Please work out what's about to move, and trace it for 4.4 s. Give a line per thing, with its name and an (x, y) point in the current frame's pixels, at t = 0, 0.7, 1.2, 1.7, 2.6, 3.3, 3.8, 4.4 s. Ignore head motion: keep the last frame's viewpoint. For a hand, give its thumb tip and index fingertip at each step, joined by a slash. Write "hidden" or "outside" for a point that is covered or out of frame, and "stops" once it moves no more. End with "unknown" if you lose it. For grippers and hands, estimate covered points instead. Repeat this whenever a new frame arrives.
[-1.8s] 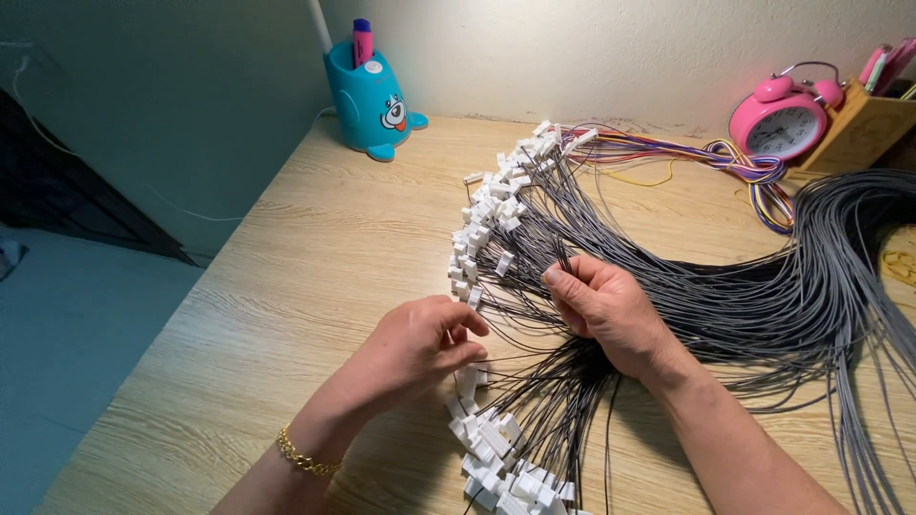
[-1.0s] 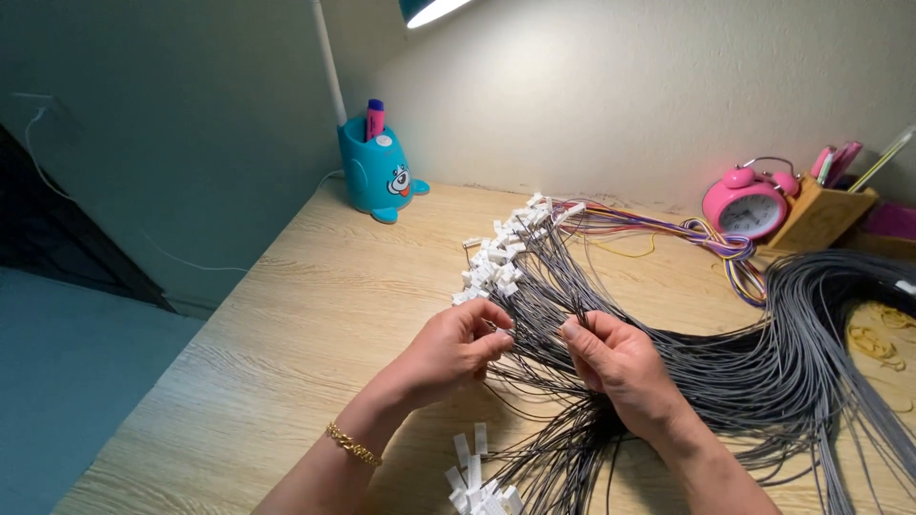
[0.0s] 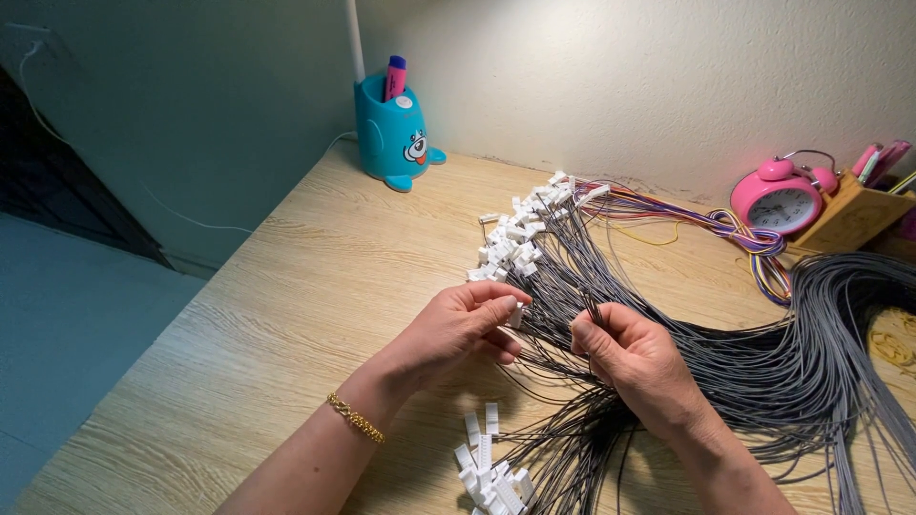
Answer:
bunch of black wire ends: (593, 313) (580, 329) (582, 326) (587, 328) (585, 332) (584, 323) (592, 300) (584, 310)
white connector with black wires: (515, 313) (518, 303) (533, 310) (532, 312) (531, 314) (535, 307) (547, 282) (546, 296)
left hand: (515, 301)/(528, 304) (513, 301)/(520, 292) (529, 320)/(538, 310) (530, 318)/(538, 312) (530, 320)/(538, 309) (536, 312)/(542, 302) (548, 289)/(552, 280) (547, 303)/(548, 293)
right hand: (576, 322)/(577, 342) (565, 338)/(568, 357) (562, 340)/(565, 344) (566, 342)/(570, 346) (562, 344)/(568, 349) (562, 332)/(562, 336) (567, 308)/(570, 315) (562, 321)/(566, 326)

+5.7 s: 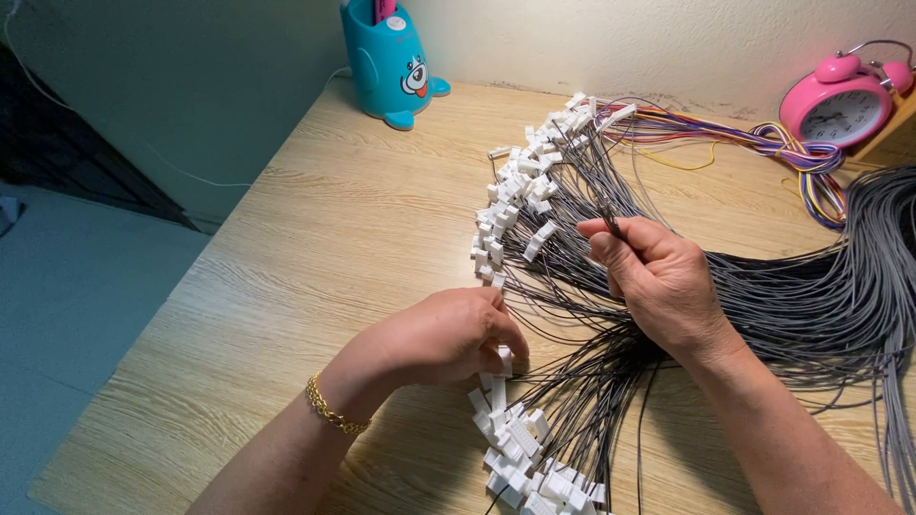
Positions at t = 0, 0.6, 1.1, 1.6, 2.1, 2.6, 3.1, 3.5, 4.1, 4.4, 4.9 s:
bunch of black wire ends: (611, 225) (573, 249) (575, 249) (559, 268) (570, 302) (578, 358) (597, 317) (558, 277) (563, 276) (565, 272) (556, 285)
left hand: (501, 368)/(522, 357) (509, 333)/(517, 328) (532, 423)/(544, 407) (557, 378)/(548, 359) (577, 364)/(542, 354) (536, 325)/(529, 329) (462, 299)/(466, 297) (493, 308)/(473, 293) (500, 306)/(486, 294) (499, 290)/(500, 273) (522, 291)/(524, 280)
right hand: (591, 236)/(581, 234) (579, 251)/(566, 256) (574, 256)/(571, 267) (556, 273)/(554, 285) (568, 311)/(567, 323) (589, 373)/(599, 383) (608, 334)/(605, 343) (561, 288)/(558, 301) (562, 295)/(558, 291) (565, 281)/(559, 289) (554, 294)/(554, 306)

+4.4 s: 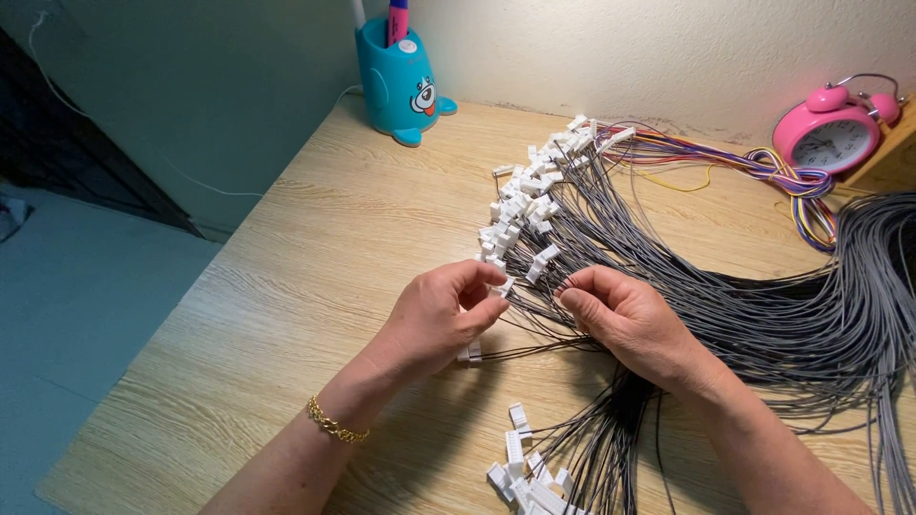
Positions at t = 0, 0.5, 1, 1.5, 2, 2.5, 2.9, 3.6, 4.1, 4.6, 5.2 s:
bunch of black wire ends: (564, 286) (555, 298) (572, 279) (577, 281) (576, 283) (566, 289) (588, 269) (588, 259) (571, 275) (561, 282) (552, 291)
white connector with black wires: (469, 355) (469, 355) (469, 355) (469, 355) (469, 355) (469, 355) (469, 355) hidden hidden hidden (473, 395)
left hand: (500, 302)/(502, 285) (523, 304)/(525, 292) (539, 283)/(541, 276) (526, 282)/(539, 259) (531, 283)/(539, 259) (538, 288)/(542, 268) (514, 285)/(525, 257) (474, 377)/(486, 339) (476, 366)/(487, 343) (490, 373)/(491, 346) (505, 395)/(477, 394)
right hand: (565, 295)/(559, 303) (554, 308)/(553, 319) (564, 289)/(563, 294) (561, 299)/(565, 298) (562, 303)/(566, 304) (559, 305)/(562, 306) (573, 280)/(569, 283) (577, 268)/(565, 268) (565, 283)/(552, 291) (563, 284)/(558, 301) (556, 298)/(550, 302)

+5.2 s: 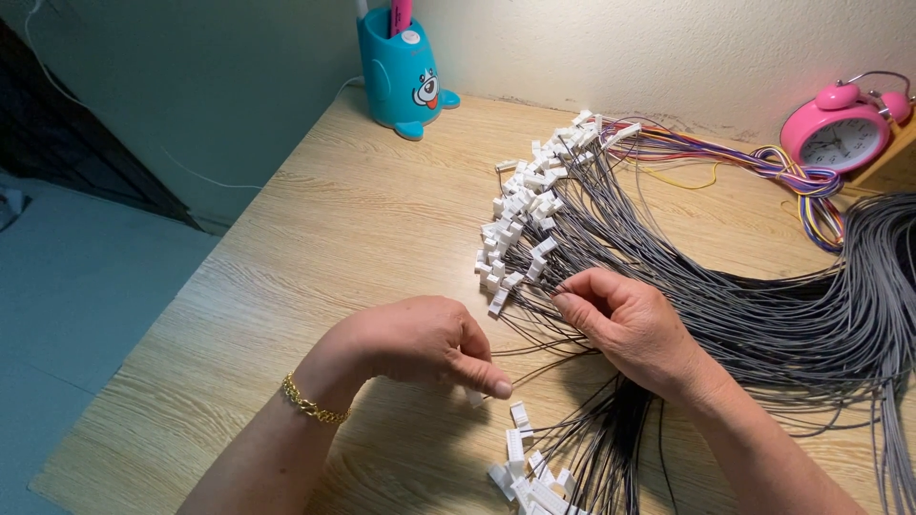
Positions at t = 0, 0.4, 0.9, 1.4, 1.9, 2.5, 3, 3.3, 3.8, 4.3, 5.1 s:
bunch of black wire ends: (557, 290) (554, 299) (562, 291) (559, 295) (563, 294) (574, 283) (616, 263) (615, 260) (592, 273) (589, 279) (587, 271)
white connector with black wires: (474, 337) (474, 336) (511, 301) hidden hidden hidden hidden (549, 252) (553, 261) stops
left hand: (508, 396)/(480, 394) (497, 371)/(477, 326) (520, 317)/(537, 298) (547, 290)/(548, 285) (546, 288)/(546, 286) (537, 277)/(539, 281) (556, 257)/(568, 248) (545, 254)/(561, 235) (553, 262)/(565, 244) stops
right hand: (560, 297)/(555, 302) (559, 310)/(552, 309) (567, 294)/(555, 306) (559, 293)/(550, 315) (562, 304)/(557, 304) (570, 295)/(563, 295) (582, 269)/(579, 273) (579, 273)/(584, 271) (582, 282)/(583, 283) stops

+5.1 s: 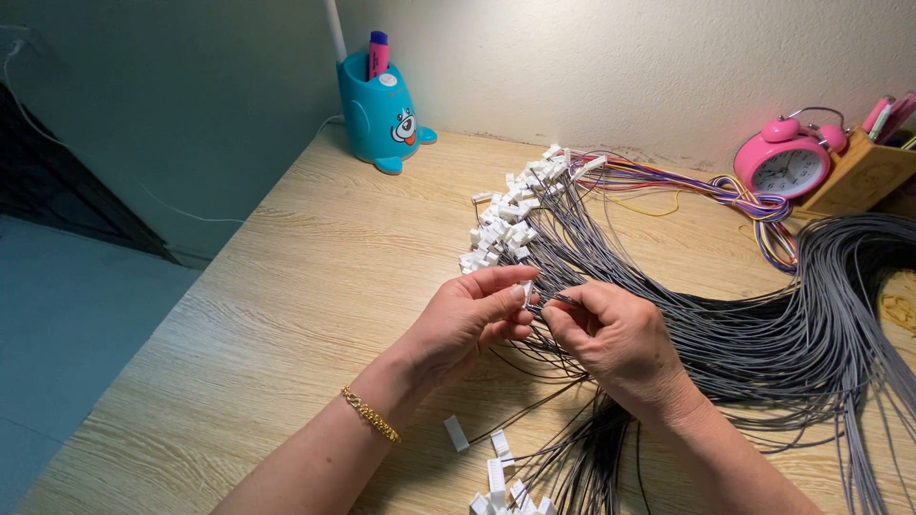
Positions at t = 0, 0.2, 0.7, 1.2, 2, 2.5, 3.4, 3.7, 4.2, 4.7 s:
bunch of black wire ends: (558, 298) (556, 301) (566, 295) (565, 298) (554, 304) (567, 283) (544, 302) (546, 305) (563, 300) (577, 291)
white connector with black wires: (455, 432) (455, 432) (455, 432) (455, 432) (455, 432) (455, 432) (482, 312) (489, 313) (500, 316) (510, 319)
left hand: (525, 292)/(534, 272) (529, 294)/(538, 275) (526, 295)/(537, 276) (526, 294)/(537, 275) (534, 301)/(543, 279) (481, 296)/(489, 268) (495, 330)/(501, 318) (523, 302)/(525, 302) (521, 303)/(525, 296) (507, 316)/(527, 295)
right hand: (548, 310)/(553, 312) (550, 308)/(555, 313) (551, 310)/(557, 314) (549, 307)/(557, 312) (547, 313)/(553, 319) (562, 288)/(549, 293) (543, 314)/(534, 317) (544, 316)/(539, 312) (545, 310)/(541, 321) (545, 316)/(548, 319)

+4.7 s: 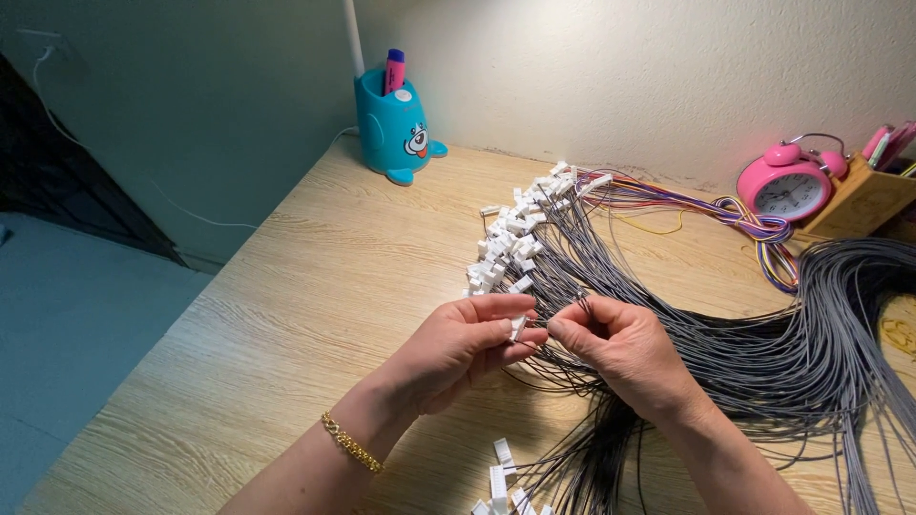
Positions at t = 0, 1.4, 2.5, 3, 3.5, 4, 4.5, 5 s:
bunch of black wire ends: (582, 303) (562, 331) (558, 329) (553, 334) (577, 296) (550, 413) (545, 417) (539, 401)
white connector with black wires: (517, 328) (518, 319) (523, 319) (527, 324) (516, 308) stops
left hand: (513, 325)/(533, 306) (516, 323)/(527, 300) (522, 320)/(529, 301) (526, 323)/(532, 305) (480, 305)/(495, 287) (498, 446)/(516, 429) (499, 468)/(506, 452) (508, 501)/(509, 492)
right hand: (550, 326)/(553, 330) (545, 340)/(551, 343) (544, 335)/(546, 340) (545, 336)/(547, 341) (569, 307)/(557, 317) (560, 444)/(569, 428) (562, 440)/(580, 431) (554, 420)/(565, 415)

